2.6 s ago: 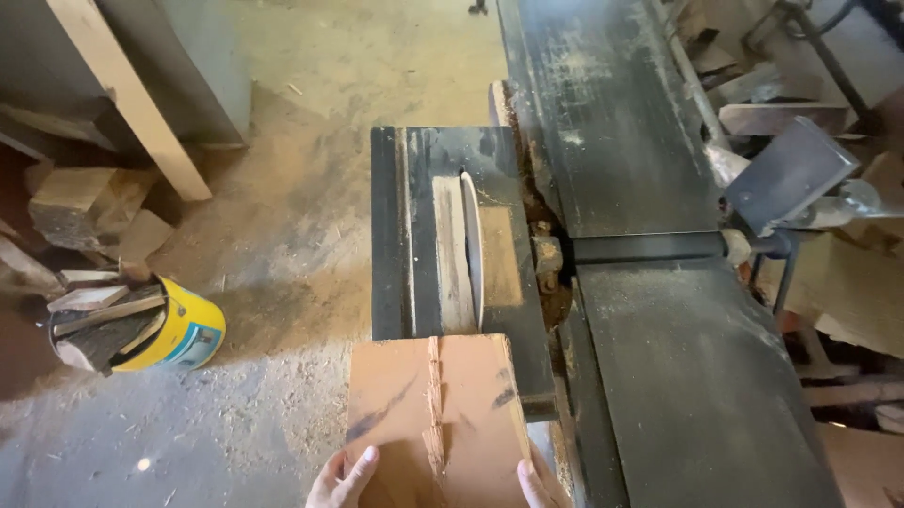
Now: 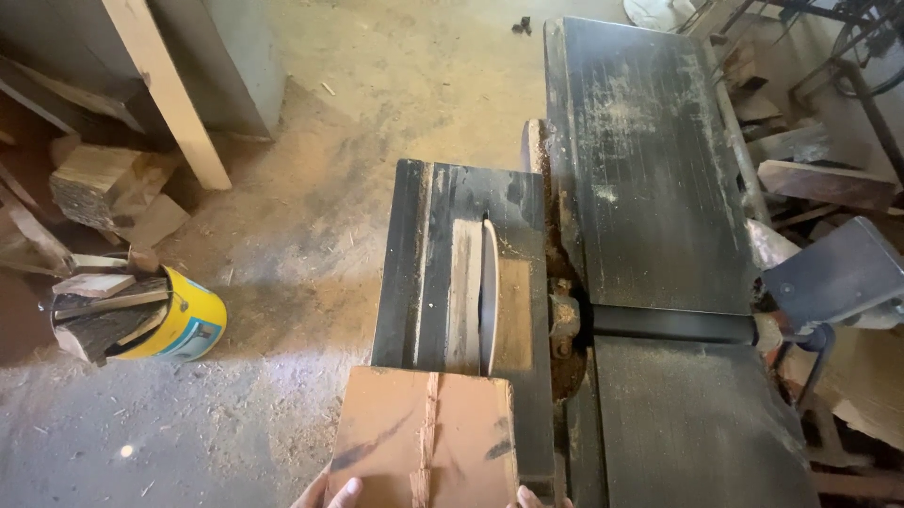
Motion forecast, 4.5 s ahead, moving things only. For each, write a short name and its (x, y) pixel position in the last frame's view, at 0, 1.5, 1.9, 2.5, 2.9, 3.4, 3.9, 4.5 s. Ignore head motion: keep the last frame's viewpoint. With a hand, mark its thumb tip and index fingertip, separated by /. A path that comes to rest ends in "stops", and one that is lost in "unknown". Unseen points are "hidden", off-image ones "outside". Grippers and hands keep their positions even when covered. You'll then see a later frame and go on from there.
orange-brown wooden slab: hidden (423, 417) (423, 408) (418, 400) (413, 420) (420, 441) (416, 439) (415, 432)

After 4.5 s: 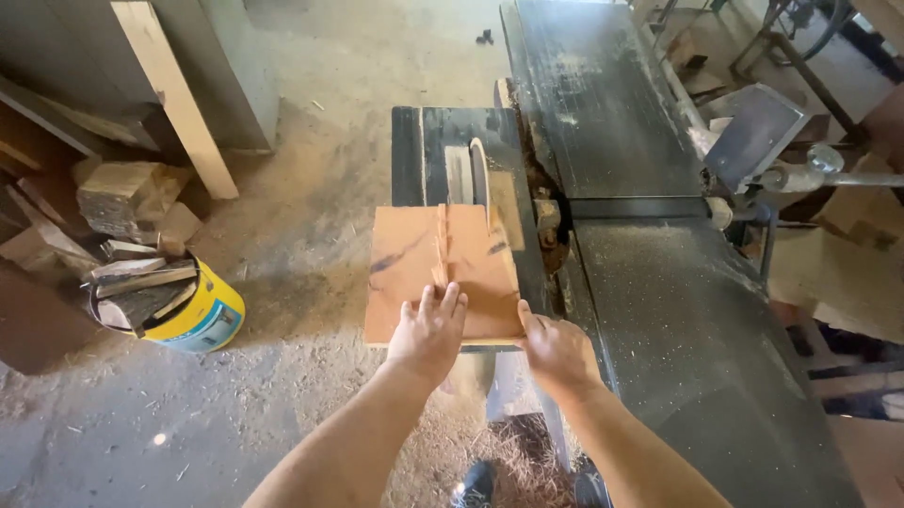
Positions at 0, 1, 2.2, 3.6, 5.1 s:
orange-brown wooden slab: (436, 271) (435, 255) (435, 230) (433, 208) (436, 183)
left hand: (447, 323)/(461, 298) (442, 312)/(461, 281) (448, 299)/(458, 254) (449, 272)/(458, 229) (439, 243)/(459, 211)
right hand: (518, 337)/(520, 305) (519, 324)/(520, 290) (513, 296)/(516, 263) (509, 272)/(511, 241) (525, 240)/(515, 222)

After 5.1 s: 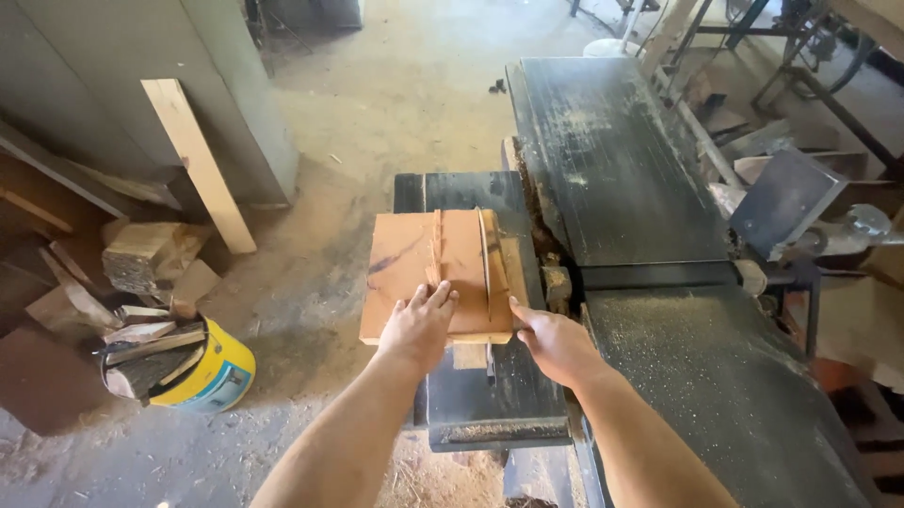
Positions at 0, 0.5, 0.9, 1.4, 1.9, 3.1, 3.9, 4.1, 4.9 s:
orange-brown wooden slab: (427, 272) (427, 254) (424, 269) (392, 294) (390, 292) (328, 433) (329, 431) (332, 434) (329, 464)
narrow wood offcut with bark: (497, 275) (500, 263) (506, 301) (487, 305) (491, 302) (446, 458) (421, 389) (426, 374) (440, 352)
left hand: (431, 335)/(454, 298) (442, 326)/(453, 281) (445, 338)/(451, 290) (389, 371)/(416, 330) (337, 332)/(318, 309) (273, 472)/(270, 468) (278, 475)/(269, 477) (279, 477)/(268, 478) (275, 505)/outside
right hand: (523, 337)/(513, 313) (529, 320)/(512, 295) (540, 353)/(525, 342) (497, 347)/(510, 342) (473, 361)/(508, 360) outside (404, 472)/(448, 426) (405, 454)/(449, 418) (417, 421)/(469, 405)

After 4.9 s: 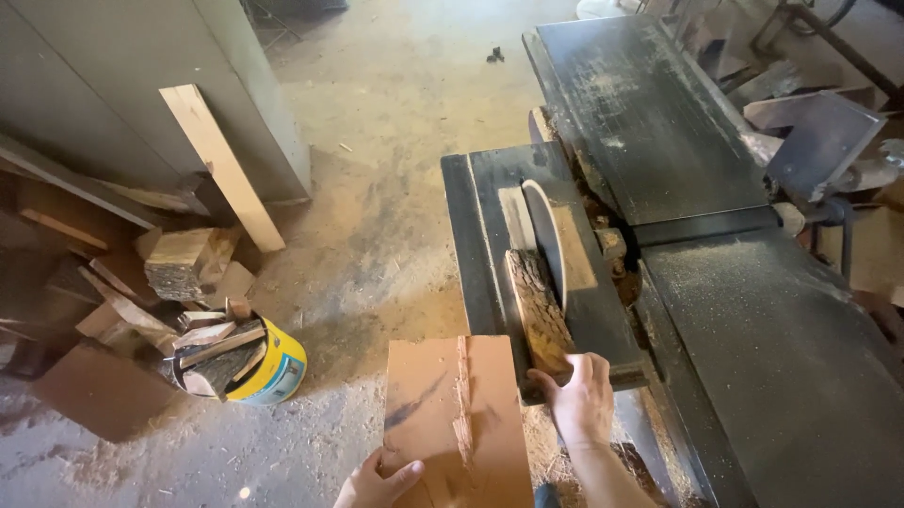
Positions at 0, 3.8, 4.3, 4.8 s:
orange-brown wooden slab: (455, 421) (605, 387) (615, 377) (614, 374)
narrow wood offcut with bark: (540, 313) (804, 368) stops
right hand: (529, 375)/(571, 357) (644, 459)/(633, 424) (657, 437)/(645, 410) (652, 423)/(635, 402)

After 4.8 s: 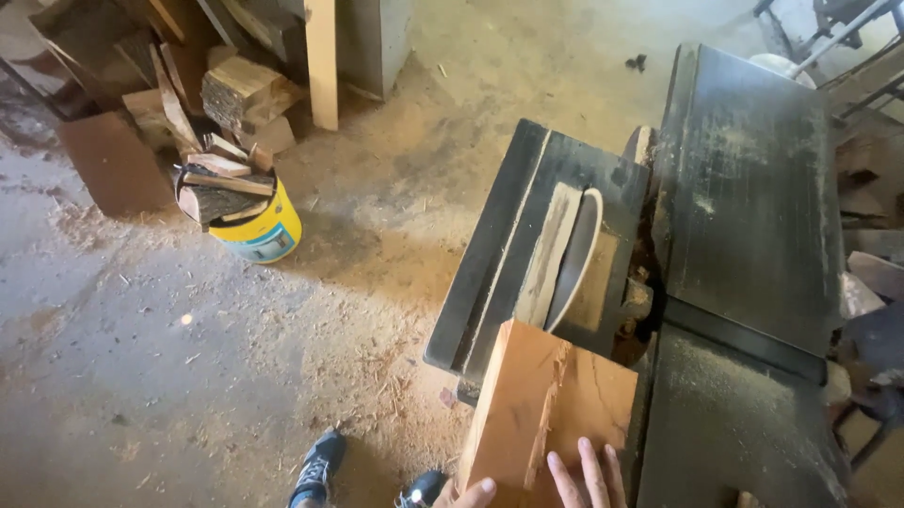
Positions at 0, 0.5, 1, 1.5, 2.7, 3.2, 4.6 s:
orange-brown wooden slab: (551, 419) (552, 429) (537, 445) (540, 457) (545, 424) (548, 413) (562, 371)
left hand: (488, 481)/(488, 462) outside/(471, 435) (427, 503)/(477, 459) outside/(475, 463) (444, 481)/(481, 439) (450, 467)/(486, 424) (471, 418)/(502, 383)
right hand: (557, 488)/(554, 458) outside/(556, 452) outside/(559, 459) outside/(560, 463) outside/(563, 439) outside/(568, 426) (546, 465)/(578, 382)

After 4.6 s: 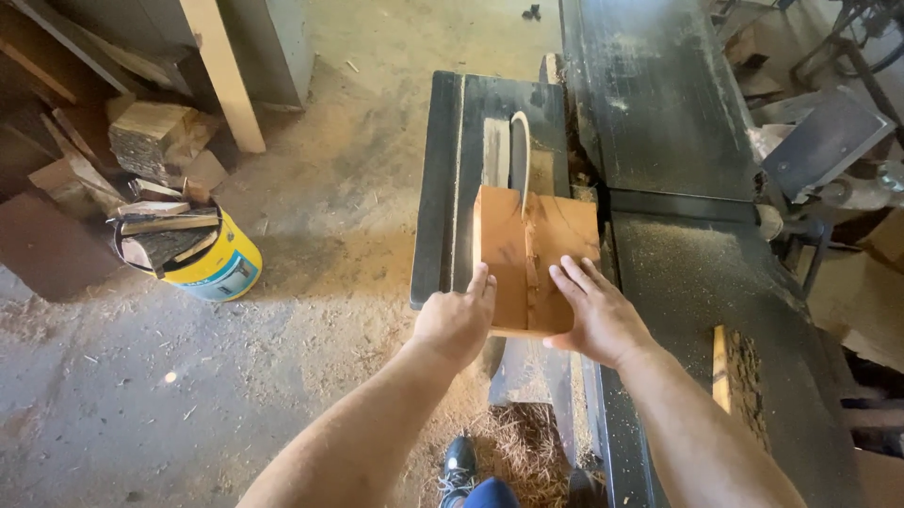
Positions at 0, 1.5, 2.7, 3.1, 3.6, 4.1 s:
orange-brown wooden slab: (535, 260) (534, 215) (532, 185) (530, 180) (529, 175) (529, 158)
left hand: (468, 321)/(487, 286) (470, 268)/(490, 235) (469, 237)/(487, 205) (471, 232)/(487, 201) (472, 224)/(488, 193) (475, 207)/(487, 181)
right hand: (547, 350)/(554, 270) (542, 297)/(551, 225) (542, 265)/(550, 198) (541, 261)/(549, 193) (543, 251)/(550, 184) (549, 233)/(547, 169)

